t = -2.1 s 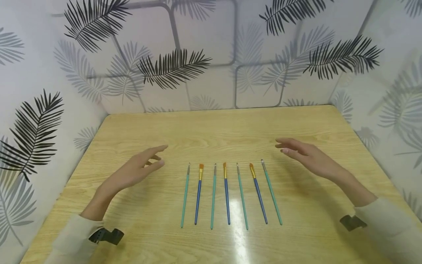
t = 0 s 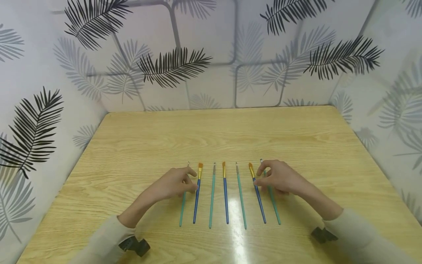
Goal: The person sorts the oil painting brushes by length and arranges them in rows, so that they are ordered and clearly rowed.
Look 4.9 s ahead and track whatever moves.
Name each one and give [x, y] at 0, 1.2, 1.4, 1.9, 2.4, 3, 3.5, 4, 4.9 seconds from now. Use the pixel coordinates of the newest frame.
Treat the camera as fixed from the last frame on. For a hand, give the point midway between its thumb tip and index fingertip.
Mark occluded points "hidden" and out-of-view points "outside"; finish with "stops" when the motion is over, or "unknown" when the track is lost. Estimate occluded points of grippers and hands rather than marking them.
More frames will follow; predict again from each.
blue paintbrush with wide flat bristles: [197, 193] [197, 193] [197, 193] [198, 192] [200, 193] [200, 193] [200, 193] [199, 188] [198, 169]
blue paintbrush with narrow bristles: [258, 193] [258, 193] [256, 193] [256, 192] [256, 193] [256, 193] [257, 191] [256, 185] [248, 169]
left hand: [200, 178] [202, 182] [202, 182] [203, 188] [204, 187] [203, 185] [204, 183] [203, 178] [204, 159]
right hand: [254, 177] [253, 183] [253, 183] [253, 188] [253, 190] [253, 188] [254, 184] [252, 178] [244, 161]

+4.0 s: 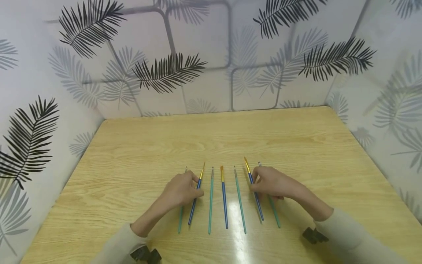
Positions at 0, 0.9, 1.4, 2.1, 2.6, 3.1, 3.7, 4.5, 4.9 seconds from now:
blue paintbrush with wide flat bristles: [197, 193] [196, 173] [196, 164] [197, 155] [201, 151] [202, 150] [202, 147] stops
blue paintbrush with narrow bristles: [254, 188] [245, 172] [238, 165] [233, 157] [231, 154] [229, 151] [224, 147] [220, 144] [218, 144]
left hand: [201, 182] [201, 163] [201, 155] [202, 148] [204, 144] [205, 145] stops
right hand: [250, 181] [242, 164] [235, 159] [230, 152] [229, 148] [227, 147] [223, 144] [219, 140] [218, 141]

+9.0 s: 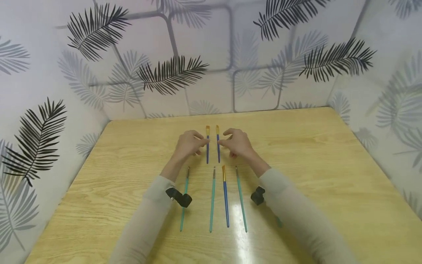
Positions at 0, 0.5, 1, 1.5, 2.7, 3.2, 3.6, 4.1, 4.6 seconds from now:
left hand: [207, 140] [208, 143] [205, 146] [205, 154] [208, 170] [208, 175] [213, 182] [215, 187] [215, 188]
right hand: [221, 138] [222, 143] [223, 146] [225, 154] [229, 170] [228, 174] [227, 182] [227, 189] [227, 190]

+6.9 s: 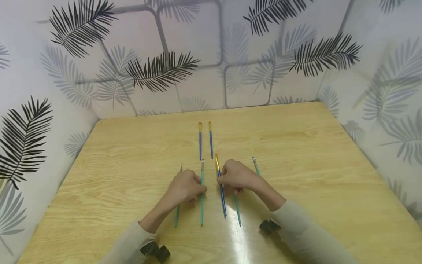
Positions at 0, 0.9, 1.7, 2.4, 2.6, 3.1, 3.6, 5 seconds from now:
blue paintbrush with gold ferrule: [221, 186] [222, 174] [225, 164] [227, 155] [229, 152] [229, 148] [226, 142] [225, 137]
long teal paintbrush: [202, 193] [192, 191] [189, 191] stops
left hand: [205, 183] [195, 182] [189, 187] [189, 187] [188, 187] [187, 188] [189, 187] [207, 174]
right hand: [224, 180] [221, 168] [224, 159] [227, 151] [227, 148] [227, 146] [225, 143] [224, 137]

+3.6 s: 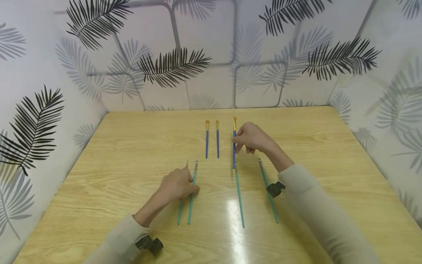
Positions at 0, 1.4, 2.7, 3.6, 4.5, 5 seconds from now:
left hand: [195, 186] [214, 173] [230, 181] [238, 183] stops
right hand: [233, 142] [232, 137] [230, 134] [229, 138] stops

